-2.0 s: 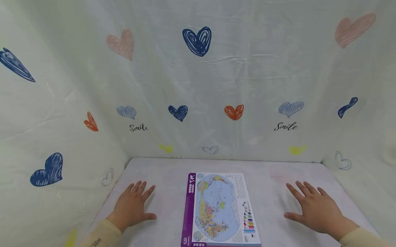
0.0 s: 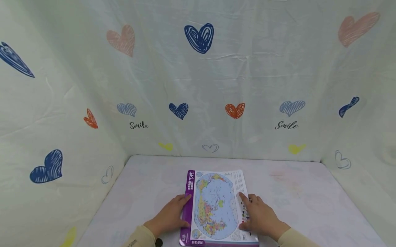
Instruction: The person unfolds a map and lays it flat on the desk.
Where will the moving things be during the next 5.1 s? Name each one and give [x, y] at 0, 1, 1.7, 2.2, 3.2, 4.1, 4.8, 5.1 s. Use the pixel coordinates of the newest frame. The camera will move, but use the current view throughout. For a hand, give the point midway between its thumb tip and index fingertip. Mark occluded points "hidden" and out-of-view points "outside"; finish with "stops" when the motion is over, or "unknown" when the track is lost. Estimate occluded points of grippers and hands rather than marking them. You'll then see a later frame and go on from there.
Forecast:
purple-edged foldable world map: [218, 207] [218, 206] [219, 206] [218, 205] [215, 204] [213, 202] [211, 202] [209, 201]
left hand: [189, 212] [188, 210] [187, 210] [186, 209] [175, 208] [164, 206] [153, 205] [145, 205]
right hand: [238, 213] [241, 211] [243, 211] [244, 210] [248, 208] [252, 209] [255, 209] [257, 210]

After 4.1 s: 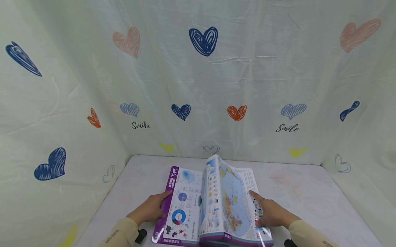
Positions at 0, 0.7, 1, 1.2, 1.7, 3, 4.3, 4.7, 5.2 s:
left hand: [165, 206] [153, 205] [146, 205] [142, 204] [137, 204] [133, 205] [129, 205] stops
right hand: [252, 210] [255, 211] [258, 212] [258, 212] [262, 214] [288, 216] [298, 218] stops

